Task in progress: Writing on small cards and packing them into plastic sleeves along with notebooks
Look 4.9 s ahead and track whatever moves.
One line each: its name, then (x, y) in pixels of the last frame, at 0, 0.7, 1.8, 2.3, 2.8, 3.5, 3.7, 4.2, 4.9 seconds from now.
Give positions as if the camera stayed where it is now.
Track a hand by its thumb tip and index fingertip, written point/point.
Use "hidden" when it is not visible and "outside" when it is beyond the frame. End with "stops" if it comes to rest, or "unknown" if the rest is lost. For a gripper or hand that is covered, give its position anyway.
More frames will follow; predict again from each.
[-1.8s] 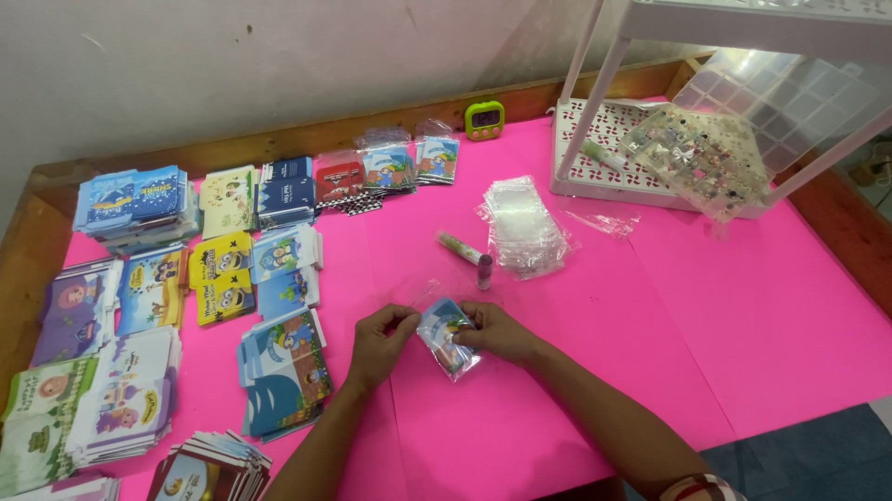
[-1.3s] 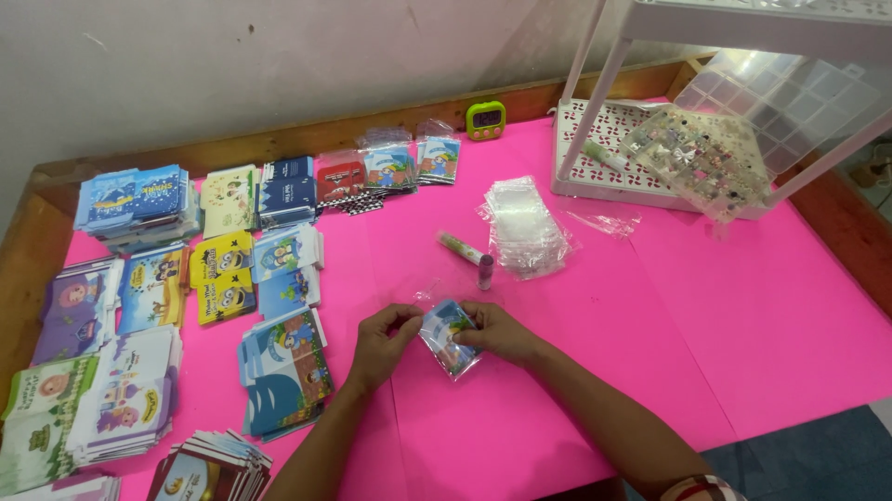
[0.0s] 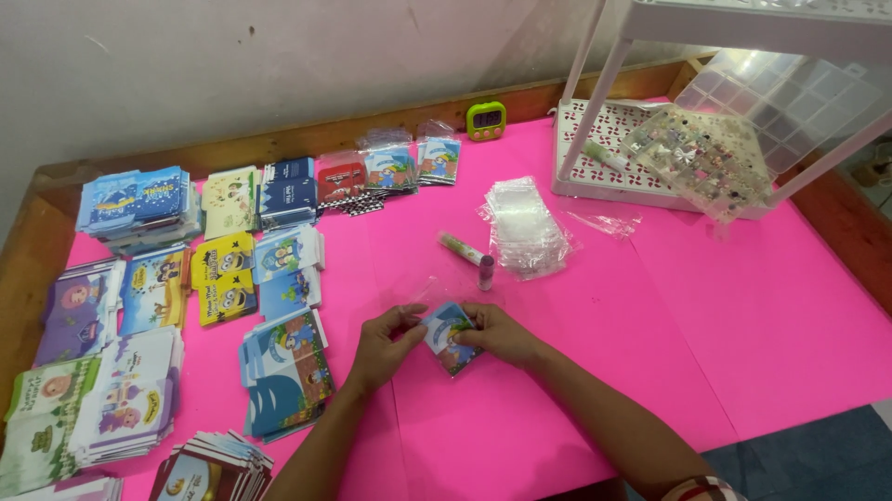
blue cartoon envelope in clear sleeve: (452, 338) (454, 341) (446, 299) (435, 294) (403, 246) (431, 175) (436, 156) (446, 158) (445, 159)
left hand: (425, 329)/(427, 311) (427, 334)/(431, 322) (417, 321)/(395, 278) (422, 314)/(414, 285) (403, 275)/(389, 252) (425, 192)/(425, 165) (434, 164)/(432, 161) (442, 161)/(434, 159) (411, 209)/(405, 181)
right hand: (456, 340)/(442, 321) (454, 338)/(443, 328) (456, 321)/(454, 306) (458, 320)/(453, 310) (457, 330)/(447, 316) (466, 323)/(456, 312) (467, 324)/(457, 312) (465, 326)/(455, 314) (476, 306)/(467, 298)

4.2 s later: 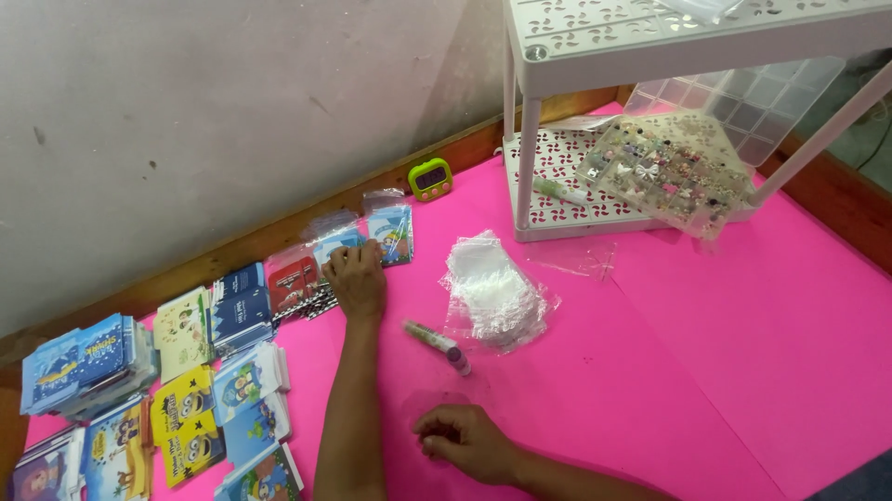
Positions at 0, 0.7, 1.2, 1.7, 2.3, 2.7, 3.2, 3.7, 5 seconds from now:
blue and brown cartoon envelope: (262, 482) (262, 482) (262, 482) (253, 498) (412, 428) (423, 427) (436, 441) stops
purple glue stick: (459, 362) (459, 362) (459, 362) (459, 362) (454, 363) (439, 367) (445, 388) (427, 399) (430, 396)
left hand: (380, 248)/(373, 247) (357, 309)/(343, 282) (310, 438)/(290, 412) outside/(256, 475) (365, 447)/(378, 420) (386, 423)/(391, 417) (396, 431)/(393, 401) (375, 437)/(389, 394) (404, 443)/(401, 418)
right hand: (428, 445)/(415, 432) (436, 418)/(424, 411) (455, 376)/(482, 338) (437, 394)/(460, 347) (437, 381)/(445, 354) (437, 391)/(429, 360) (434, 408)/(443, 373) (410, 427)/(419, 392) (429, 422)/(409, 396)

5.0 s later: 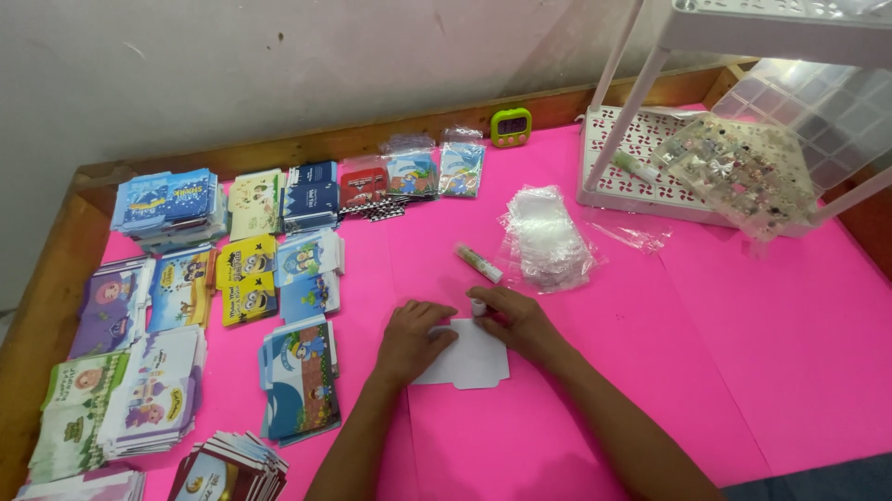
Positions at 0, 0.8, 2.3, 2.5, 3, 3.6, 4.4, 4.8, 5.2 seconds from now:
blue and brown cartoon envelope: (460, 354) (473, 341) (475, 329) stops
purple glue stick: (478, 306) (499, 307) (514, 294) (519, 283) (525, 283) (512, 285) (522, 281) (531, 267) (545, 255)
left hand: (451, 335)/(455, 312) (450, 327)/(448, 299) (460, 337)/(458, 311) (459, 338)/(459, 312) (459, 338)/(459, 313) (459, 338)/(460, 314) (469, 329)/(461, 293) (468, 330)/(460, 296) (465, 327)/(463, 305)
right hand: (480, 321)/(470, 292) (496, 321)/(494, 282) (508, 308)/(515, 288) (509, 291)/(519, 276) (514, 290)/(524, 279) (503, 293)/(512, 275) (513, 290)/(525, 275) (534, 273)/(552, 235) (527, 255)/(542, 239)

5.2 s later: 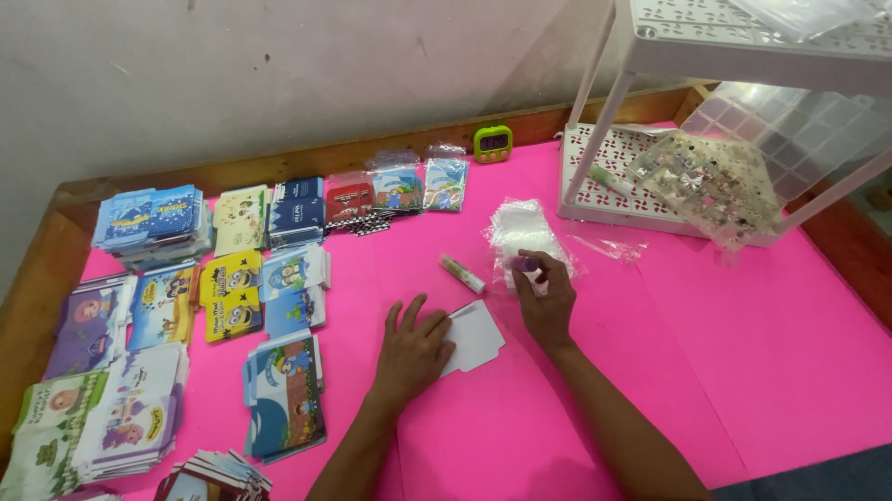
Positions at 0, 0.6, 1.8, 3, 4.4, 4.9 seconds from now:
purple glue stick: (528, 269) (484, 259) (472, 262) stops
left hand: (452, 341)/(449, 320) (447, 340)/(450, 320) (439, 346)/(455, 317) (440, 338)/(451, 321) (436, 339)/(444, 327) (427, 337)/(432, 328)
right hand: (511, 269)/(524, 253) (472, 264)/(486, 248) (473, 325)/(472, 307) (484, 320)/(470, 298) (461, 347)/(462, 316) (460, 345)/(462, 313)

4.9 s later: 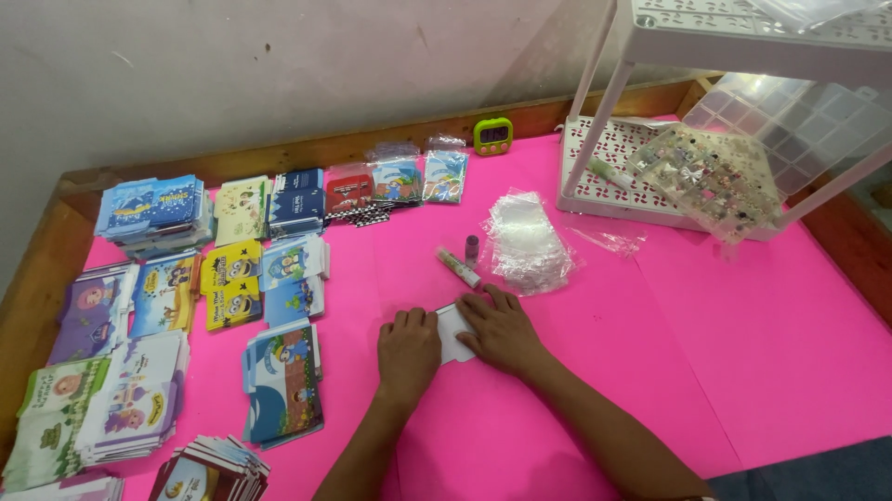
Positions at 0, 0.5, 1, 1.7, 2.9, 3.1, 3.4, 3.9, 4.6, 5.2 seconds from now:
clear plastic sleeve: hidden hidden hidden hidden hidden (525, 247) (529, 251) (505, 277) (475, 320) (476, 303)
left hand: (424, 327)/(429, 317) (420, 308)/(403, 320) (418, 308)/(424, 302) (452, 336)/(458, 327) (454, 351)/(459, 314) (456, 350)/(459, 318) (455, 339)/(451, 311) (449, 339)/(452, 305) (434, 329)/(432, 290) (420, 315)/(446, 322)
right hand: (457, 335)/(459, 303) (456, 338)/(445, 313) (454, 342)/(444, 303) (480, 316)/(461, 281) (466, 323)/(464, 309) (497, 281)/(499, 279) (515, 273)/(518, 263) (491, 292)/(497, 296) (492, 304)/(495, 314) (512, 282)/(508, 290)

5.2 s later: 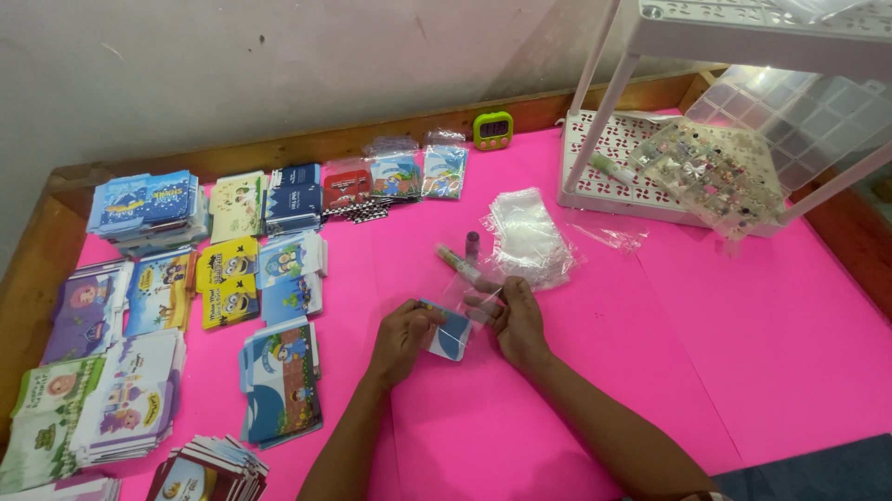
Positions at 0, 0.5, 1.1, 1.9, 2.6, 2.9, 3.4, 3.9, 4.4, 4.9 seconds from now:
blue and brown cartoon envelope: (443, 331) (443, 328) (434, 308) (418, 298) (412, 311) (417, 342) (417, 290) (436, 282) (440, 290) (446, 295)
clear plastic sleeve: (477, 301) (471, 345) (470, 354) (479, 353) (480, 350) (481, 358) (481, 355) (468, 349) stops
left hand: (421, 313)/(448, 320) (442, 323)/(443, 322) (413, 311)/(412, 282) (406, 307)/(407, 287) (402, 306)/(403, 305) (417, 324)/(412, 328) (409, 300)/(405, 295) (423, 299)/(422, 297) (429, 302)/(427, 301) (433, 306)/(431, 304)
right hand: (513, 279)/(510, 287) (472, 301)/(471, 311) (460, 324)/(465, 317) (460, 333)/(460, 297) (462, 334)/(456, 307) (464, 342)/(451, 326) (459, 335)/(458, 293) (456, 331)/(462, 288) stops

